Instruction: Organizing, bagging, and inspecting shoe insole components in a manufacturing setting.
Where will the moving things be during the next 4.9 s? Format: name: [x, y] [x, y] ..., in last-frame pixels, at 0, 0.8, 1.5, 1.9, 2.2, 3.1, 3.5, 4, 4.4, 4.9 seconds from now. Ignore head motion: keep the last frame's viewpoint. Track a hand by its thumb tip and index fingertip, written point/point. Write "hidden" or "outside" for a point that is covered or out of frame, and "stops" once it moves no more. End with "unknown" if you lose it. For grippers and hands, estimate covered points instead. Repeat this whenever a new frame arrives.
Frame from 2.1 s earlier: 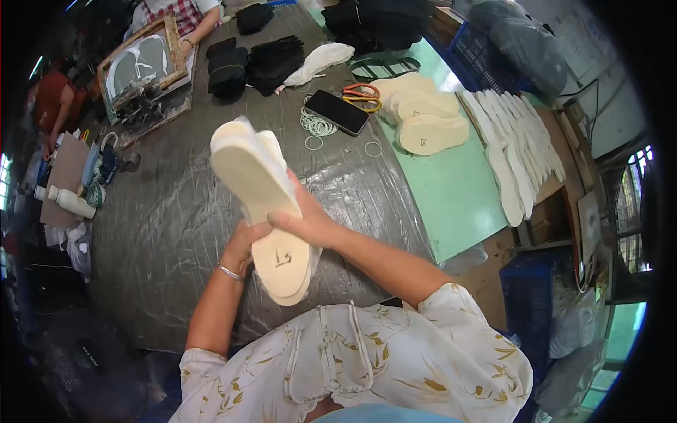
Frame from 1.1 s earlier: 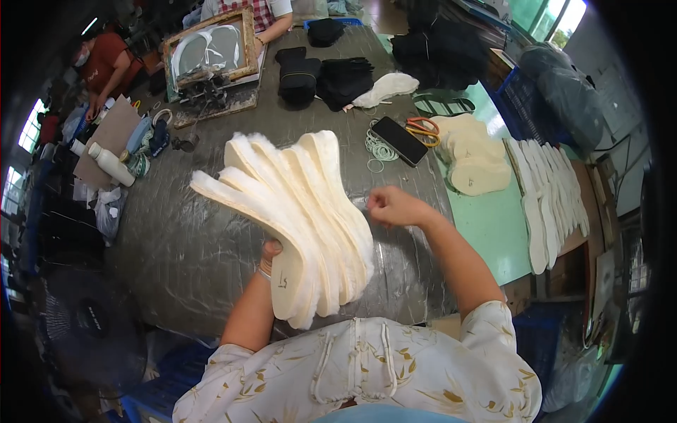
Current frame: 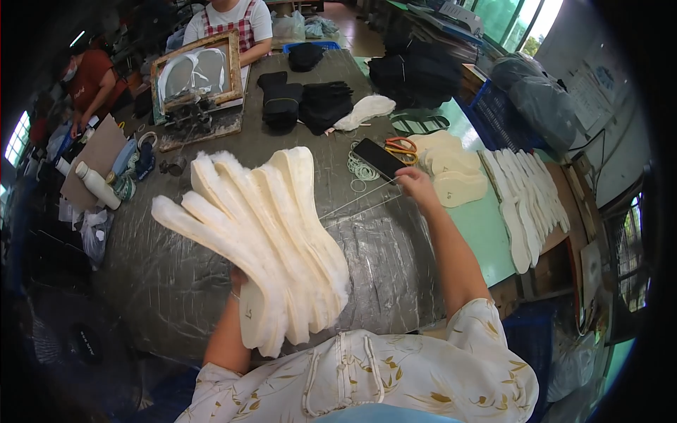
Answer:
bundle of fleece-lined cream insoles: [270, 245] [321, 223] [337, 224] [374, 235] [483, 293] [488, 370] [484, 372] [449, 343] [430, 311] [423, 335]
pale rubber band: [362, 199] [360, 165] hidden hidden hidden hidden hidden hidden hidden hidden
translucent plastic bag: [479, 304] [479, 304] [479, 304] [479, 304] [479, 304] [466, 301] [454, 312] [457, 301] [457, 304] [454, 308]
left hand: [288, 288]/[300, 228] [307, 247]/[306, 201] [327, 231]/[308, 198] [368, 243]/[359, 198] [476, 289]/[487, 243] [444, 328]/[448, 324] [413, 344]/[406, 339] [405, 349]/[398, 342] [406, 358]/[398, 355] [410, 358]/[403, 356]
right hand: [392, 183]/[390, 179] [384, 169]/[358, 152] [342, 233]/[335, 215] [380, 248]/[368, 226] [482, 296]/[462, 261] [490, 370]/[480, 354] [481, 370]/[470, 358] [463, 346]/[448, 336] [438, 307]/[429, 302] [433, 337]/[425, 333]

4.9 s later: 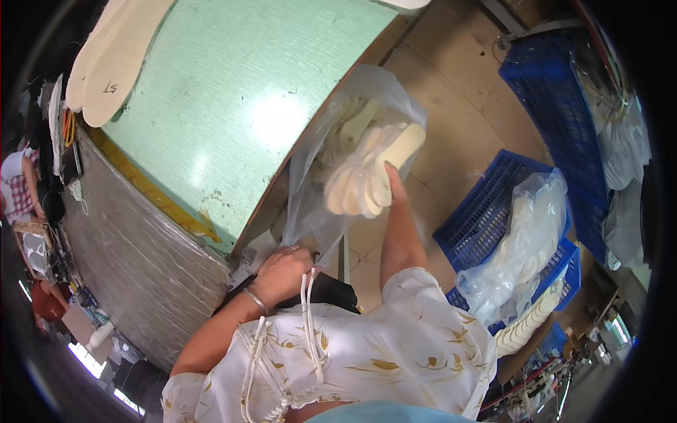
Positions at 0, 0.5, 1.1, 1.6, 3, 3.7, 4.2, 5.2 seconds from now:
bundle of fleece-lined cream insoles: [368, 171] [383, 176] [354, 182] [365, 199] [365, 199] hidden hidden hidden
translucent plastic bag: [344, 148] [357, 167] [356, 172] [358, 169] [347, 159] [359, 148] [365, 148] [365, 164]
left hand: [316, 271]/[305, 273] [328, 259]/[321, 258] [327, 265]/[316, 265] [299, 250]/[288, 247] [276, 224]/[272, 222] [261, 212]/[267, 205] [257, 220]/[261, 216] [278, 196]/[286, 193]
right hand: [385, 165]/[374, 163] [400, 167]/[387, 168] [374, 178]/[393, 165] [409, 117]/[415, 110] [322, 126]/[325, 131] [352, 132]/[349, 115] [350, 142]/[350, 138] [435, 98]/[427, 100]

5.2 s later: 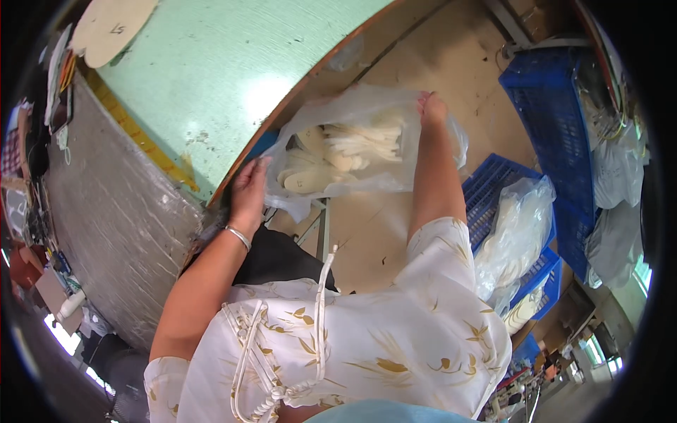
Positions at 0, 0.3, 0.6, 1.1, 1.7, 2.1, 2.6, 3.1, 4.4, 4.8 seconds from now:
translucent plastic bag: [354, 143] [328, 131] [328, 123] [310, 158] stops
left hand: [263, 160]/[271, 160] [237, 178]/[245, 170] [257, 165]/[258, 166] [201, 268]/[199, 243] [216, 402]/[212, 403] [204, 369]/[190, 374] [157, 300]/[132, 291] [148, 266]/[128, 257] [179, 251]/[155, 225] [186, 236]/[164, 206]
right hand: [432, 89]/[423, 91] [386, 30]/[379, 33] [384, 29]/[375, 34] [402, 146]/[402, 128] [98, 273]/[94, 276] [142, 302]/[137, 299] [312, 41]/[316, 23] outside [556, 45]/[552, 14] [533, 87]/[526, 62]

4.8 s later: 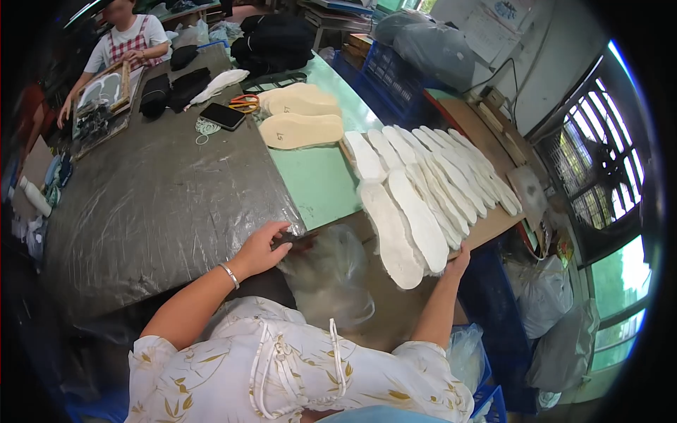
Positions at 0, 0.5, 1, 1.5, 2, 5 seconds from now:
brown cardboard sheet: [439, 192] [435, 203] [341, 149] [196, 219] [158, 265] [483, 149]
batch of white fleece insoles: [428, 188] [426, 200] [322, 126] [174, 199] [148, 251] [122, 196]
left hand: [287, 248]/[289, 226] [310, 245]/[314, 227] [300, 250]/[297, 224] [171, 340]/[157, 318] [141, 376]/[129, 358] unknown
right hand: [460, 242]/[458, 232] [455, 257]/[455, 246] [338, 206]/[351, 184] [335, 261]/[319, 241] [342, 262]/[323, 255] [593, 295]/[587, 271]

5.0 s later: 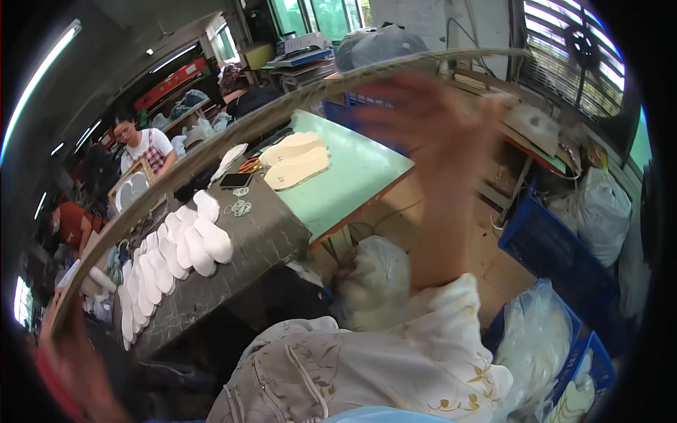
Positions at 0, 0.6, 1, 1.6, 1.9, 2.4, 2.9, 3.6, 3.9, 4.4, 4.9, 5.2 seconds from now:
brown cardboard sheet: [249, 122] [365, 161] [463, 85] stops
left hand: [76, 309]/[77, 285] [287, 262]/[274, 233] [237, 260]/[222, 241] [248, 281]/[245, 266] [225, 297]/[226, 288] [196, 305]/[190, 297] [195, 308]/[191, 301] [196, 313]/[192, 306] [196, 315]/[191, 307] [196, 318]/[192, 311] stops
right hand: [479, 112]/[398, 100] [387, 193]/[393, 185] [435, 129]/[432, 136] [395, 225]/[394, 224] [329, 226]/[328, 228] [245, 223]/[244, 214] [252, 206]/[254, 204] [272, 198]/[271, 190] [303, 188]/[301, 160] [310, 173]/[308, 164] [305, 171]/[297, 157] [312, 176]/[305, 165]

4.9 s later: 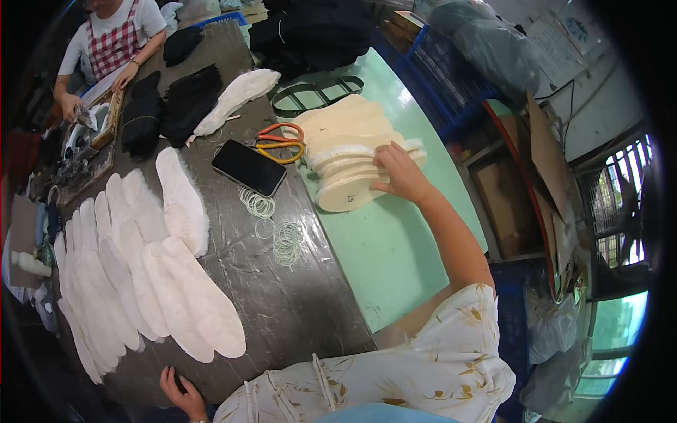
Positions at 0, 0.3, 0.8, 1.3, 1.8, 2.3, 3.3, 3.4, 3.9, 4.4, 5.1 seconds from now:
pile of cream insoles marked L5: [354, 153] [368, 162] [354, 145] [351, 151] [353, 163] [364, 184] [370, 191] [364, 183] [360, 190] [359, 209] [359, 209]
left hand: [180, 380]/[171, 370] [181, 380]/[172, 369] [182, 381]/[172, 369] [182, 383]/[172, 372] [184, 384]/[174, 373] [186, 382]/[175, 370] [178, 375]/[170, 364] [180, 376]/[171, 366] [181, 372]/[170, 363] [185, 346]/[167, 334] [159, 249]/[161, 239]
right hand: [377, 189]/[377, 162] [385, 205]/[379, 178] [377, 181]/[368, 145] [371, 189]/[356, 132] [327, 128]/[339, 115] [356, 136]/[356, 118] [380, 246]/[384, 222] [392, 217]/[387, 197] [403, 211]/[405, 192] [240, 283]/[245, 275] [219, 290]/[218, 282]

